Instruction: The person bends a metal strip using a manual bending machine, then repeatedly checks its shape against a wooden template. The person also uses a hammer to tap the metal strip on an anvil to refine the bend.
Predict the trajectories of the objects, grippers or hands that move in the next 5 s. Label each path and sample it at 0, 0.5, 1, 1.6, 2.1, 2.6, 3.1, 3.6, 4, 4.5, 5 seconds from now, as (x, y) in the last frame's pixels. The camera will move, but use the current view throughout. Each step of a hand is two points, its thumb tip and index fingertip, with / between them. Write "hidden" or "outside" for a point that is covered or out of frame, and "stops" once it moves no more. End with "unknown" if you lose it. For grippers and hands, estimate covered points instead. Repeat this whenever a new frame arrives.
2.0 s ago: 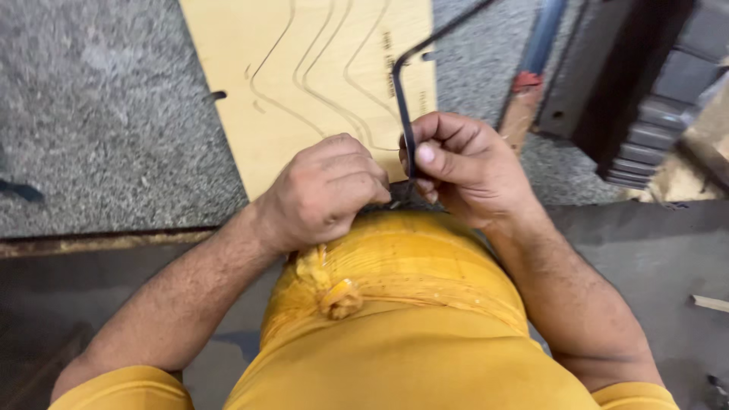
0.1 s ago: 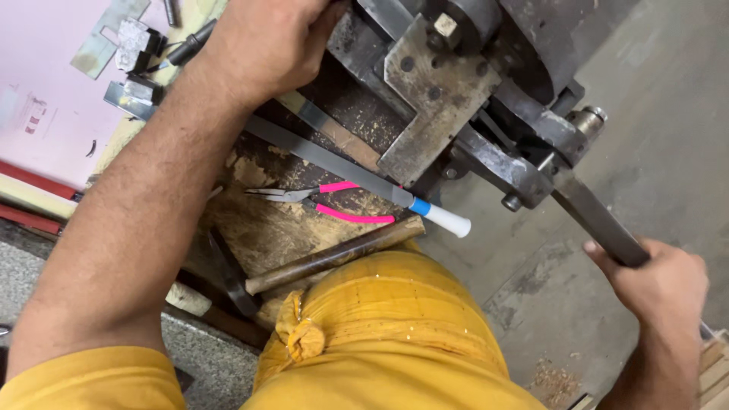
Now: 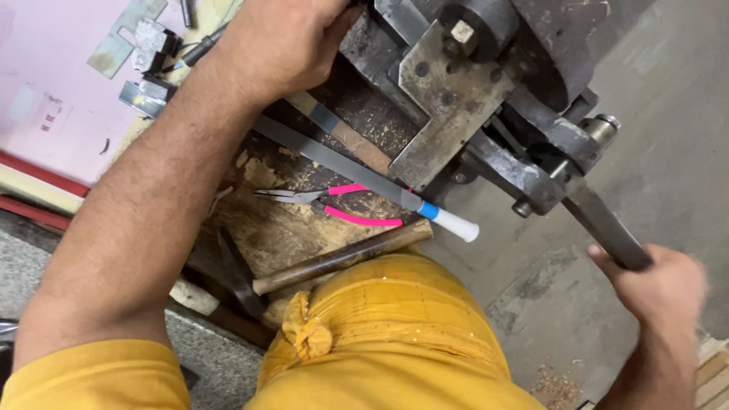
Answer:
bending machine lever: (615, 237) (632, 255) (630, 242) (623, 227) (534, 291) hidden hidden hidden hidden hidden hidden
left hand: (347, 17)/(350, 5) (352, 23)/(366, 1) (327, 11)/outside (370, 98)/(381, 71) outside outside outside outside outside outside outside
right hand: (595, 251)/(628, 264) (598, 258)/(632, 270) (594, 245)/(623, 251) (595, 250)/(629, 253) (464, 295)/(489, 279) outside outside outside outside outside outside

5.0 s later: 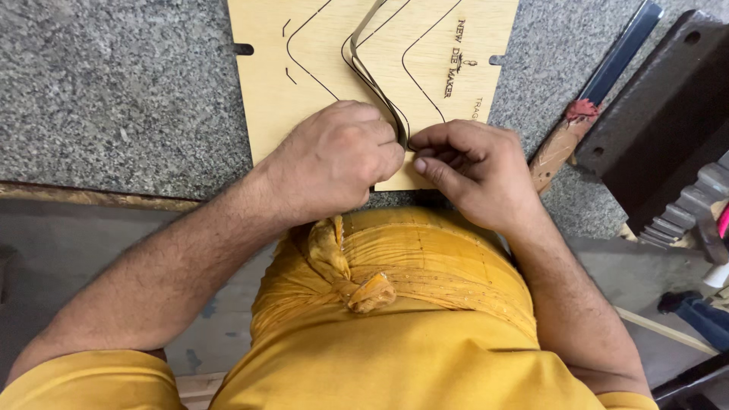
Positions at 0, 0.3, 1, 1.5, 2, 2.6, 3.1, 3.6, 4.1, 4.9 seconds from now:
bent metal strip: (354, 48) (352, 52) (352, 46) (463, 199) outside outside outside outside outside outside
bending machine lever: hidden hidden hidden hidden outside outside (705, 357) (698, 355) (703, 368) (703, 349)
left hand: (369, 161)/(378, 167) (380, 156)/(376, 166) (375, 165)/(368, 167) (449, 157)/(449, 149) outside unknown
right hand: (419, 163)/(418, 140) (405, 149)/(409, 134) (403, 142)/(408, 139) (551, 213)/(567, 218) outside (710, 358)/(712, 373) (693, 354)/(689, 358) (690, 357)/(686, 356) (697, 362)/(693, 361) (693, 357)/(692, 355)

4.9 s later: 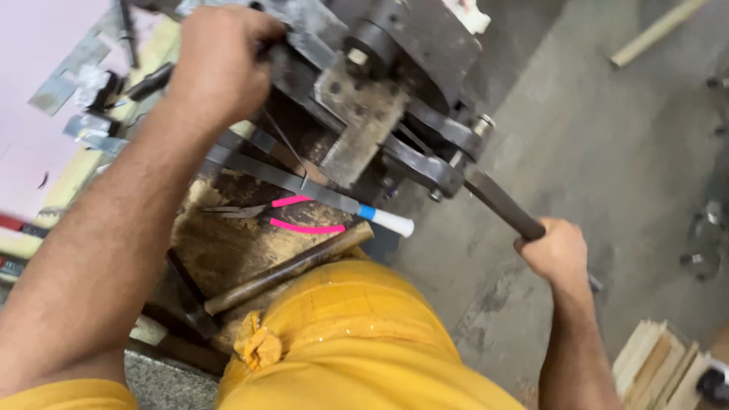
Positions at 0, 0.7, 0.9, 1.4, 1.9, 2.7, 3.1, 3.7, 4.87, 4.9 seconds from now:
bent metal strip: (271, 120) (234, 146) (210, 250) outside outside outside outside outside outside outside
bending machine lever: (526, 225) (527, 230) (508, 251) outside hidden hidden hidden hidden hidden hidden
left hand: (265, 60)/(284, 35) (250, 85)/(279, 29) (259, 220)/(264, 158) outside outside outside outside outside outside outside
right hand: (525, 246)/(529, 236) (517, 238)/(527, 219) (468, 237)/(490, 199) outside outside outside outside outside outside outside

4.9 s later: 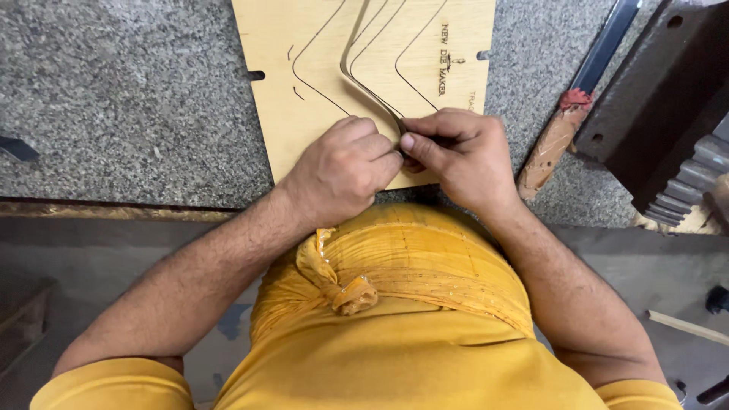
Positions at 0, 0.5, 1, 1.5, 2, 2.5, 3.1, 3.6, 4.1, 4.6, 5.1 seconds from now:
bent metal strip: (344, 68) (343, 67) (345, 65) (343, 67) (346, 69) (344, 69) (345, 64) (529, 199) (712, 225) outside outside
left hand: (385, 166)/(388, 164) (381, 164)/(390, 162) (378, 167)/(382, 168) (335, 53)/(329, 35) (348, 43)/(345, 27) (346, 46)/(345, 31) (346, 46)/(343, 26) (477, 194)/(465, 192) outside outside outside
right hand: (406, 138)/(404, 125) (406, 137)/(403, 118) (405, 132)/(405, 121) (401, 134)/(401, 123) (402, 131)/(403, 120) (403, 137)/(400, 120) (400, 136)/(401, 121) (599, 217)/(584, 192) outside outside outside

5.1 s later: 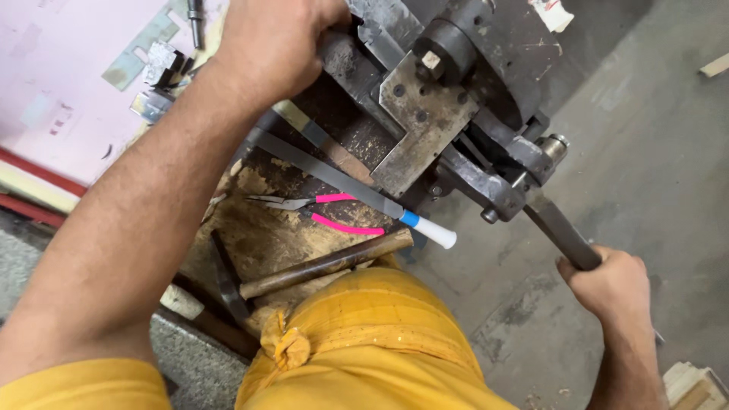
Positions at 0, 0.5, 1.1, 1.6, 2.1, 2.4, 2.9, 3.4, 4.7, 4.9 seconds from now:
bent metal strip: (187, 225) (228, 84) hidden hidden hidden (308, 24) outside outside outside outside
bending machine lever: (583, 257) (580, 252) (591, 265) (606, 270) (593, 262) (566, 246) outside hidden hidden hidden
left hand: (319, 47)/(342, 27) (325, 55)/(335, 46) (336, 53)/(341, 45) (337, 20)/(358, 14) (341, 18)/(350, 20) (282, 53)/(287, 36) outside outside outside outside
right hand: (563, 264)/(580, 265) (569, 269)/(582, 266) (567, 266)/(581, 258) (591, 283)/(603, 277) (578, 276)/(584, 276) (551, 256)/(559, 251) (378, 336)/(390, 336) outside outside outside

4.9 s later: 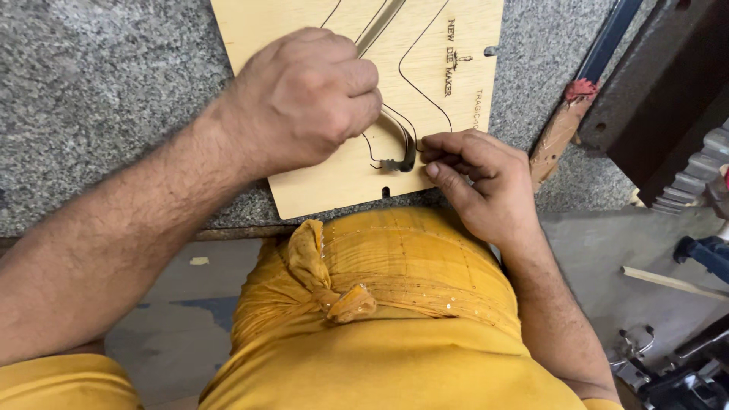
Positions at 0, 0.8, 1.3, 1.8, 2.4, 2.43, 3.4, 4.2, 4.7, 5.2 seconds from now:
bent metal strip: (370, 43) (376, 105) (365, 102) (351, 78) (346, 85) (346, 86) (348, 82) (344, 76) (353, 75) (567, 192)
left hand: (365, 107)/(348, 109) (362, 110)/(348, 111) (351, 83)/(377, 57) (347, 67)/(345, 43) (341, 64)/(343, 48) (341, 64)/(343, 48) (340, 65)/(343, 49) (291, 31)/(299, 17) (325, 88)/(327, 71) (551, 223)/(558, 211)
right hand: (433, 166)/(428, 142) (417, 161)/(418, 138) (413, 154)/(412, 142) (413, 154)/(415, 131) (408, 158)/(411, 134) (408, 158)/(411, 134) (409, 152)/(393, 118) (379, 110)/(380, 108) (391, 119)/(392, 116) (550, 223)/(577, 213)

